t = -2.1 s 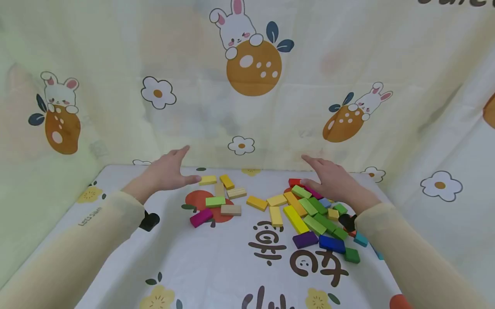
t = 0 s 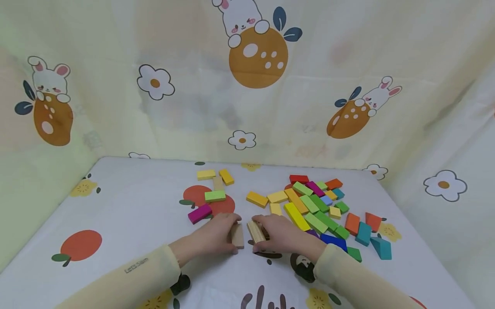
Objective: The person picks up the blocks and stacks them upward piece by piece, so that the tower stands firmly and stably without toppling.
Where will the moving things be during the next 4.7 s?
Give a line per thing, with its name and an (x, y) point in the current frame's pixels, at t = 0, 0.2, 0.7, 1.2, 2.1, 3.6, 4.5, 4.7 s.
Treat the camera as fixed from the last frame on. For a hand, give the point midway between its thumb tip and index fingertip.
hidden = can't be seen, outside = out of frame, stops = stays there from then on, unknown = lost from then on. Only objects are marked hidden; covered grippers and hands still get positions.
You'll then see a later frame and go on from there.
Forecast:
plain wooden block: (237, 235) (238, 235) (238, 249) (240, 254) stops
striped wooden block: (255, 232) (256, 233) (256, 251) (252, 256) stops
tan wooden block: (218, 183) (218, 183) (218, 183) (218, 183) (218, 183) (218, 183) (232, 192) (236, 190)
left hand: (248, 233) (245, 233) (243, 248) (247, 254) (247, 254) (217, 182) (216, 184) (213, 183)
right hand: (260, 230) (264, 230) (264, 249) (260, 255) (259, 255) (232, 190) (243, 194) (247, 193)

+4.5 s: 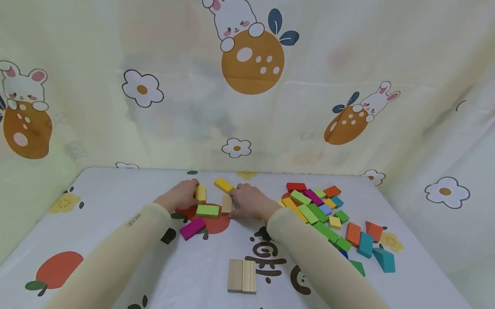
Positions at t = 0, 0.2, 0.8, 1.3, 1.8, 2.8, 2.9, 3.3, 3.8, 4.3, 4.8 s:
tan wooden block: (227, 203) (230, 202) (263, 271) (262, 276) (268, 277) stops
pale yellow block: (201, 193) (196, 191) (215, 269) (221, 273) (229, 273) stops
light green block: (207, 210) (207, 210) (207, 210) (207, 210) (207, 210) (207, 210) (207, 210) (207, 210) (212, 212) (238, 243) (236, 254)
left hand: (209, 193) (206, 193) (224, 269) (241, 275) (246, 274) (240, 273) (239, 273) (239, 273) (240, 273) (240, 263) (239, 264)
right hand: (238, 204) (242, 203) (272, 267) (263, 275) (264, 275) (265, 271) (262, 258) (229, 211) (231, 214) (255, 244) (256, 251)

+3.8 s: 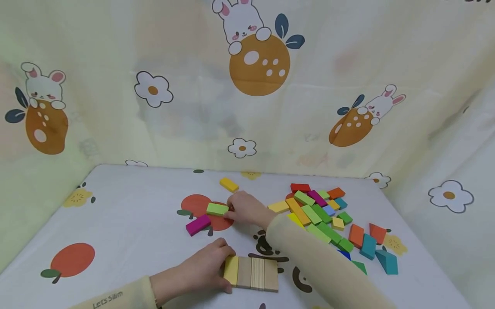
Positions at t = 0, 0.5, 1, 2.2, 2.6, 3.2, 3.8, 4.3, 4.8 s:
light green block: (217, 209) (242, 240) (240, 250) stops
magenta block: (198, 225) (198, 225) (198, 225) (198, 225) (198, 225) (198, 225) (198, 225) (198, 225) (219, 222)
right hand: (236, 213) (259, 242) (259, 248) (268, 271) (268, 271) (268, 272) (260, 235) (218, 218) (238, 222)

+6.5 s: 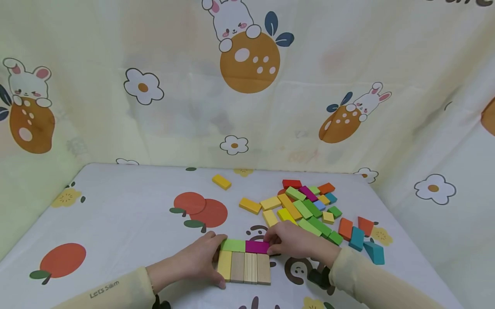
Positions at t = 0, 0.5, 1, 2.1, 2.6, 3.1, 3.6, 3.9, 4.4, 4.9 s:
golden yellow block: (221, 181) (221, 181) (221, 181) (221, 208) (236, 218) (271, 272) (273, 293) (272, 293) (251, 290) (233, 288)
right hand: (273, 246) (269, 235) (248, 199) (233, 208) (248, 215) (284, 270) (288, 291) (290, 293) (272, 294) (255, 294)

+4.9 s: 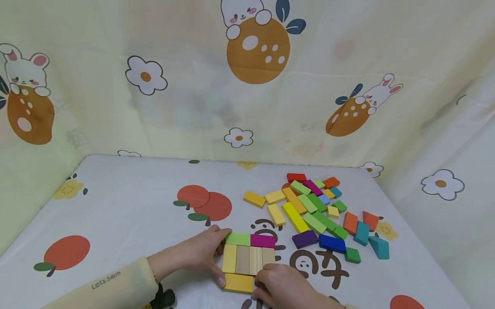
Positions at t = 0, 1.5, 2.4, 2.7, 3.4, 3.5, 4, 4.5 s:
light yellow block: (276, 215) (277, 214) (275, 215) (278, 231) (275, 287) (273, 286) (265, 285) (264, 285)
right hand: (261, 288) (288, 227) (289, 222) (292, 237) (290, 286) (288, 285) (283, 285) (281, 286)

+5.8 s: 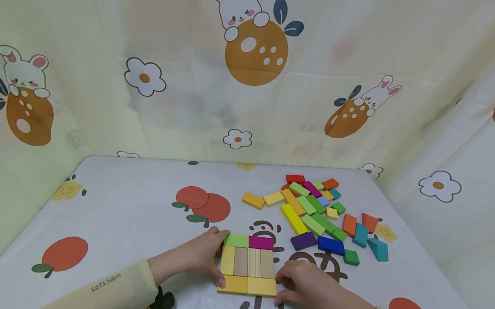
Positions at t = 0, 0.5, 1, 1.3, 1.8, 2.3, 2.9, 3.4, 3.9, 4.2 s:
orange-yellow block: (253, 200) (253, 200) (252, 202) (251, 204) (249, 214) (247, 220) (237, 261) stops
right hand: (281, 287) (287, 243) (262, 202) (259, 204) (261, 213) (258, 220) (249, 259) stops

